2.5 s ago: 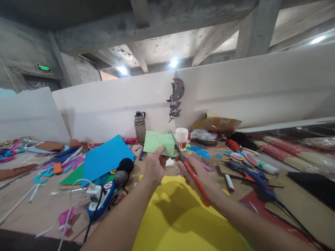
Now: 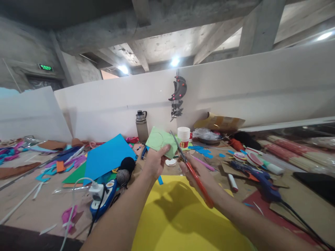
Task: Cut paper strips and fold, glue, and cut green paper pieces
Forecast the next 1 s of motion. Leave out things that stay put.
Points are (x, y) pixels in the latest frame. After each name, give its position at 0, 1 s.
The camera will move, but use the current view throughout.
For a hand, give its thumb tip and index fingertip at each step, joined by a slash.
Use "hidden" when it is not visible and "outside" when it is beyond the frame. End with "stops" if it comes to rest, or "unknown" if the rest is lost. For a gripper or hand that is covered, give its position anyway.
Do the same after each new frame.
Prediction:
left hand: (171, 144)/(165, 133) (172, 144)/(170, 140)

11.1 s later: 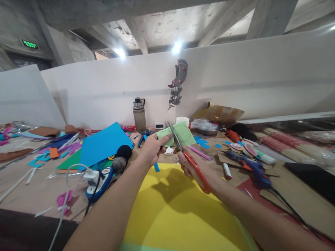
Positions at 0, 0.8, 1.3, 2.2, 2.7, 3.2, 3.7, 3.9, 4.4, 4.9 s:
light green paper piece: (176, 135) (175, 136) (173, 137) (172, 136) (172, 137) (168, 135) (177, 138) stops

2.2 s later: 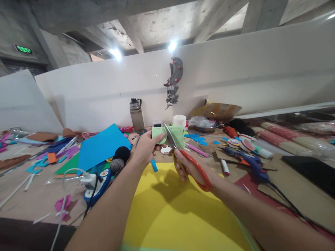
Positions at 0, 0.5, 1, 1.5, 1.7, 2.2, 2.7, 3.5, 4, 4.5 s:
left hand: (167, 134)/(163, 134) (167, 134)/(164, 134) (164, 133)/(161, 134) (173, 136)/(168, 137) (173, 136)/(170, 137) (172, 137)/(167, 137) (171, 134)/(167, 138) (171, 136)/(169, 138) stops

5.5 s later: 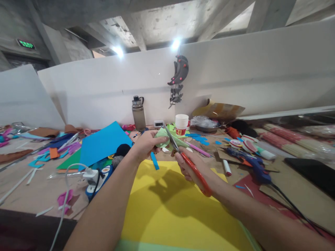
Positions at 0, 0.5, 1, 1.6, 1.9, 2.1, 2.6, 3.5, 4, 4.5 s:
light green paper piece: (171, 137) (172, 135) (173, 133) (172, 133) (170, 133) (169, 132) (168, 133) (135, 117) (145, 121) (149, 123)
red and yellow handled scissors: (182, 154) (182, 152) (182, 149) (179, 150) (179, 150) (179, 151) (177, 151) (177, 163) (176, 181) (176, 181)
left hand: (173, 139)/(169, 140) (173, 130)/(170, 134) (173, 131)/(169, 134) (172, 130)/(168, 131) (171, 130)/(167, 131) (169, 130)/(166, 130) (169, 131)/(165, 130) (135, 115)/(131, 117) (145, 117)/(140, 118) (148, 119)/(145, 120)

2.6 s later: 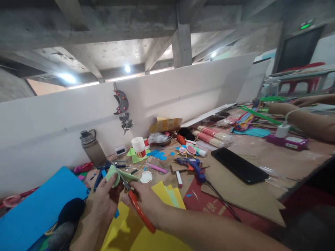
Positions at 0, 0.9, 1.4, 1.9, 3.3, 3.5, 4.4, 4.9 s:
light green paper piece: (119, 175) (72, 174) (87, 174) (94, 174) (100, 173) stops
red and yellow handled scissors: (130, 194) (133, 208) (136, 232) stops
round pink layered paper decoration: (191, 149) (191, 149) (191, 149) hidden hidden (184, 144) (176, 149) (172, 152)
round pink layered paper decoration: (183, 150) (183, 150) (183, 150) (183, 150) (183, 150) (183, 150) (183, 150) (172, 156)
left hand: (118, 174)/(116, 172) (71, 174)/(66, 177) (85, 171)/(81, 172) (91, 170)/(88, 171) (97, 171)/(95, 172) stops
right hand: (120, 201)/(122, 194) (130, 216)/(133, 204) (151, 176)/(151, 174) unknown

